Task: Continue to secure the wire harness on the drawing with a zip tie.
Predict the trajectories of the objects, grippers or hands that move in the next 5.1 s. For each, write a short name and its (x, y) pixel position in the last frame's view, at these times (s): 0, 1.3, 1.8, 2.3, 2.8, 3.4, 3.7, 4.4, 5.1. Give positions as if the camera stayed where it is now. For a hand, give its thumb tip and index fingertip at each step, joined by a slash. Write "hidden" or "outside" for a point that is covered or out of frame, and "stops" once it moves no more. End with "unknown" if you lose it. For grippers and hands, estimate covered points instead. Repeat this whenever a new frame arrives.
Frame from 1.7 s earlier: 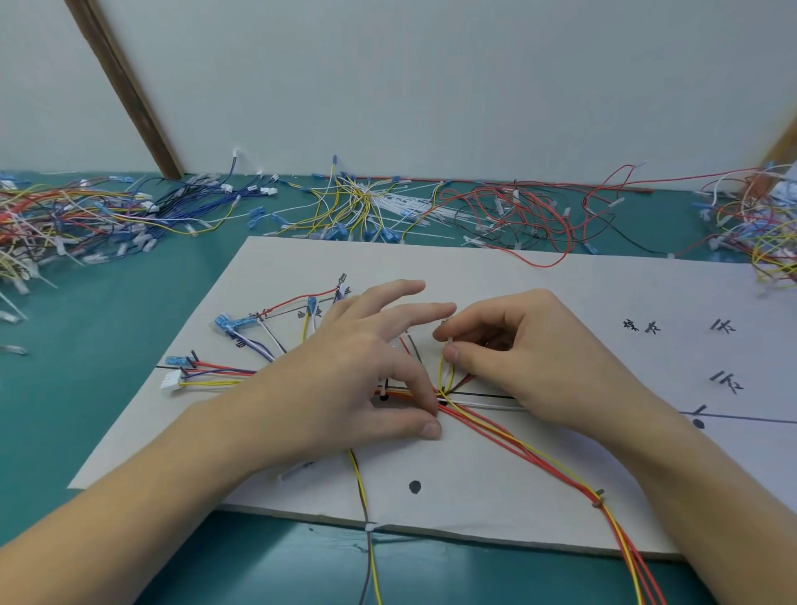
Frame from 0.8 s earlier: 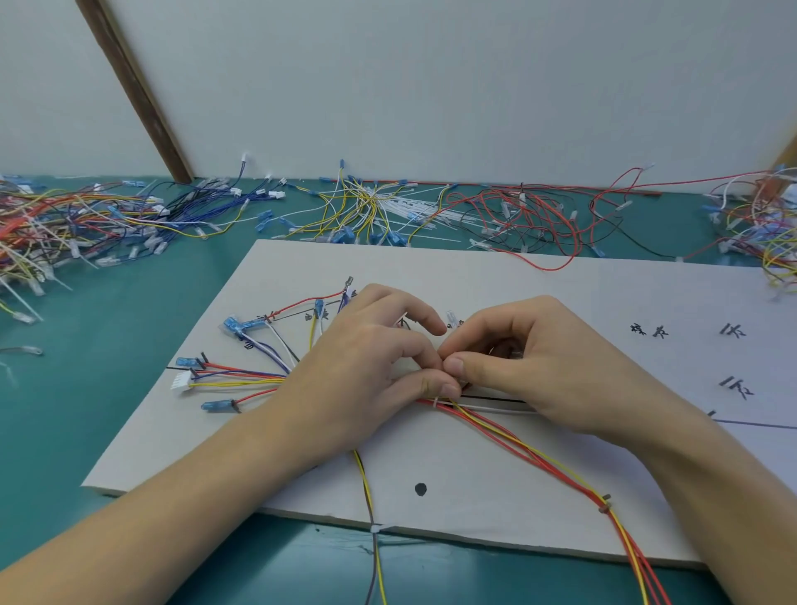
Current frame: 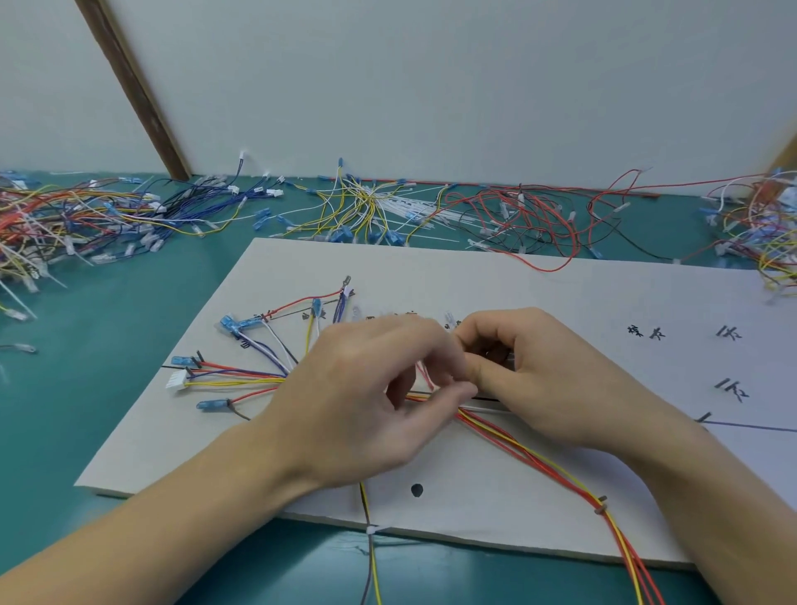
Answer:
left hand: (459, 373)/(450, 372) (448, 395)/(441, 383) (445, 386)/(443, 383) (442, 383)/(435, 373) (446, 386)/(433, 378) (448, 382)/(425, 374) (446, 380)/(427, 371) (446, 382)/(429, 373) (448, 380)/(447, 359)
right hand: (449, 361)/(448, 375) (453, 366)/(449, 376) (450, 362)/(449, 374) (457, 370)/(446, 363) (454, 370)/(444, 365) (451, 372)/(444, 370) (451, 375)/(442, 374) (451, 364)/(444, 366) (449, 362)/(459, 337)

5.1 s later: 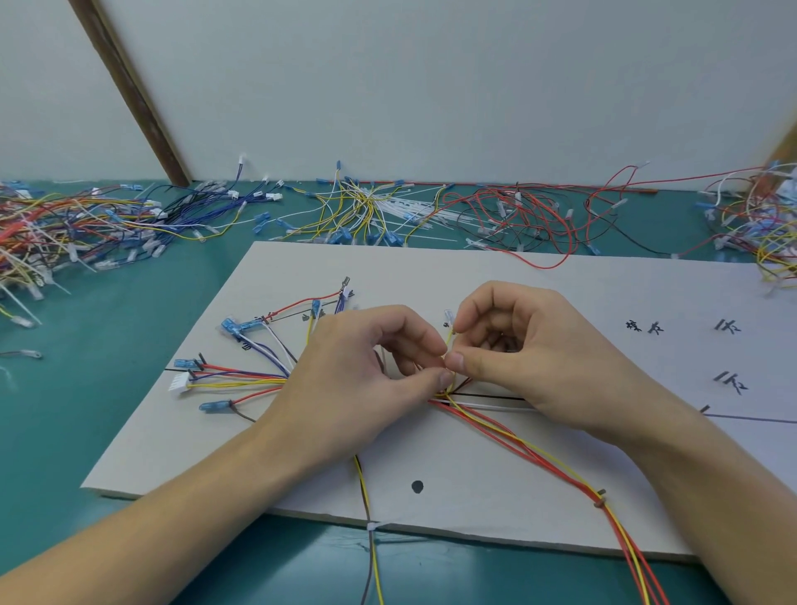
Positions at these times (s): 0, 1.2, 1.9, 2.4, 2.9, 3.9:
right hand: (448, 360)/(456, 335) (463, 352)/(483, 342) (450, 345)/(443, 336) (454, 352)/(447, 359) (455, 350)/(453, 362) (449, 341)/(446, 348)

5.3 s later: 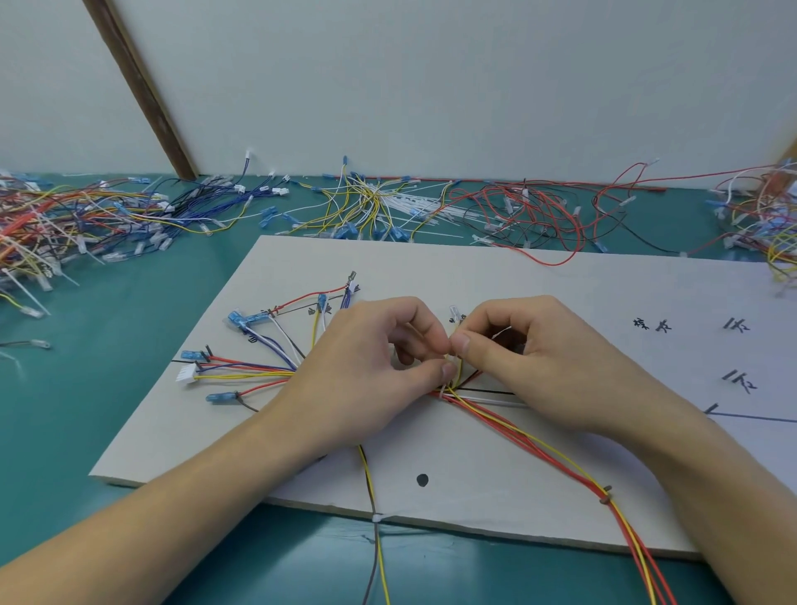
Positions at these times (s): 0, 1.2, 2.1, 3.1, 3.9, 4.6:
white zip tie: (451, 362) (451, 366) (452, 367) (450, 363) (448, 365) (318, 363)
left hand: (451, 368)/(444, 357) (449, 379)/(442, 368) (443, 383)/(440, 377) (448, 382)/(431, 376) (448, 381)/(405, 377) (386, 245)/(364, 258)
right hand: (454, 338)/(459, 363) (450, 338)/(454, 361) (450, 332)/(457, 361) (447, 323)/(447, 356) (446, 323)/(461, 360) (664, 176)/(624, 191)

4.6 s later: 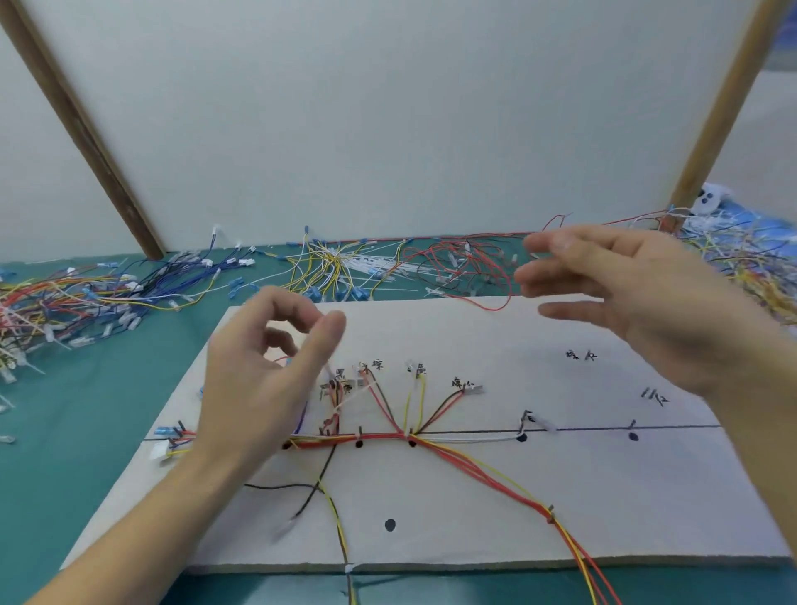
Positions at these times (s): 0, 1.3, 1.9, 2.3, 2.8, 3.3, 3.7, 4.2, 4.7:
long yellow wire: (533, 499) (533, 499) (533, 499) (533, 499) (533, 499) (421, 532) (439, 520) (480, 447) (492, 435)
left hand: (338, 316)/(321, 327) (212, 378)/(239, 374) (139, 393)/(167, 369) (147, 392)/(159, 387) (153, 350)/(173, 341) (412, 523)/(415, 501) (413, 500)/(410, 490) (426, 462)/(421, 457) (438, 446)/(437, 445)
right hand: (551, 242)/(526, 254) (618, 342)/(590, 322) (537, 346)/(517, 336) (533, 345)/(515, 340) (502, 381)/(487, 380) (427, 552)/(446, 527) (446, 536)/(426, 543) (689, 438)/(642, 423) (696, 406)/(688, 409)

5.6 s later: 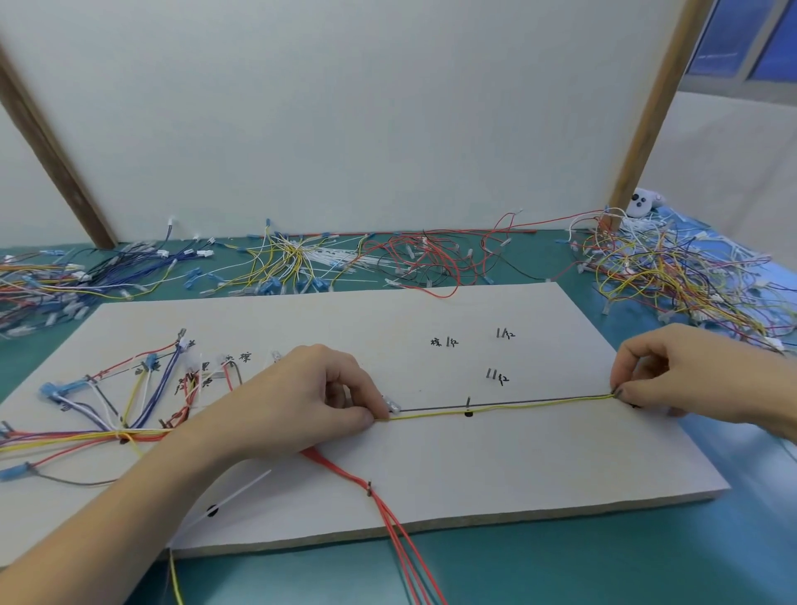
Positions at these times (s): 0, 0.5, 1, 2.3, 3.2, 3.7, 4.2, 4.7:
red wire: (350, 476) (350, 476) (350, 476) (350, 476) (359, 490) (362, 442) (396, 414) (479, 399)
left hand: (371, 415)/(387, 416) (370, 415)/(384, 414) (377, 416)/(383, 410) (371, 452)/(374, 437) (355, 474)/(358, 479) (355, 385)/(359, 376) (398, 395)/(410, 394) (467, 397)/(476, 396)
right hand: (619, 396)/(614, 394) (621, 401)/(597, 399) (597, 384)/(574, 385) (379, 502)/(403, 498) (371, 485)/(377, 482) (485, 418)/(473, 435) (499, 388)/(497, 397) (492, 384)/(501, 398)

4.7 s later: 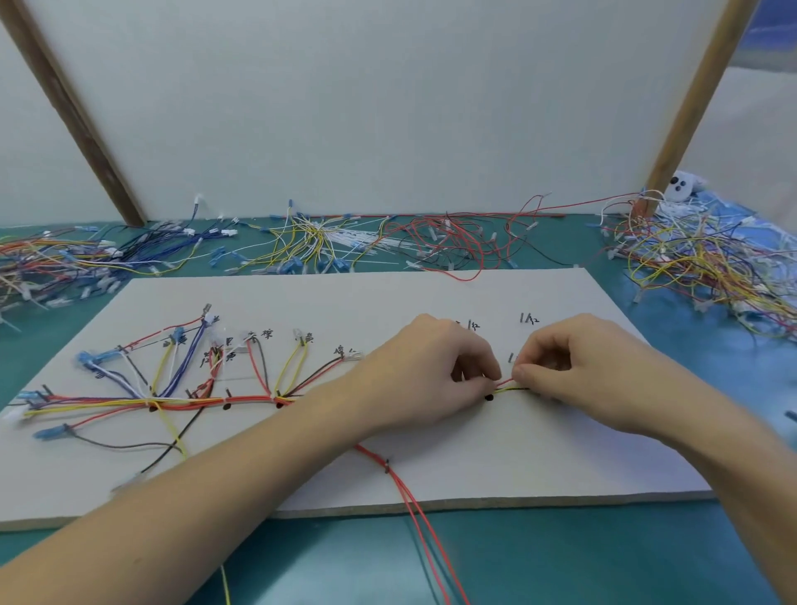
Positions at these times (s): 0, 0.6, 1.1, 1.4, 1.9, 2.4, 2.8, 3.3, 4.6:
red wire: (502, 383) (510, 361) (508, 360) (509, 359) (510, 360) (405, 399) stops
long red wire: (385, 464) (385, 464) (385, 464) (385, 464) (385, 464) (385, 464) (385, 464) (394, 468) (515, 390)
left hand: (488, 381)/(498, 380) (495, 383)/(510, 372) (493, 380)/(507, 374) (499, 379)/(514, 373) (496, 378)/(503, 373) (459, 344)/(476, 339) (376, 459)/(388, 438) (370, 441)/(376, 448) (479, 382)/(491, 381)
right hand: (515, 369)/(524, 383) (515, 343)/(509, 345) (507, 342)/(505, 347) (513, 343)/(506, 347) (520, 352)/(510, 354) (529, 343)/(505, 337) (369, 516)/(411, 489) (418, 467)/(405, 485) (644, 415)/(586, 396)

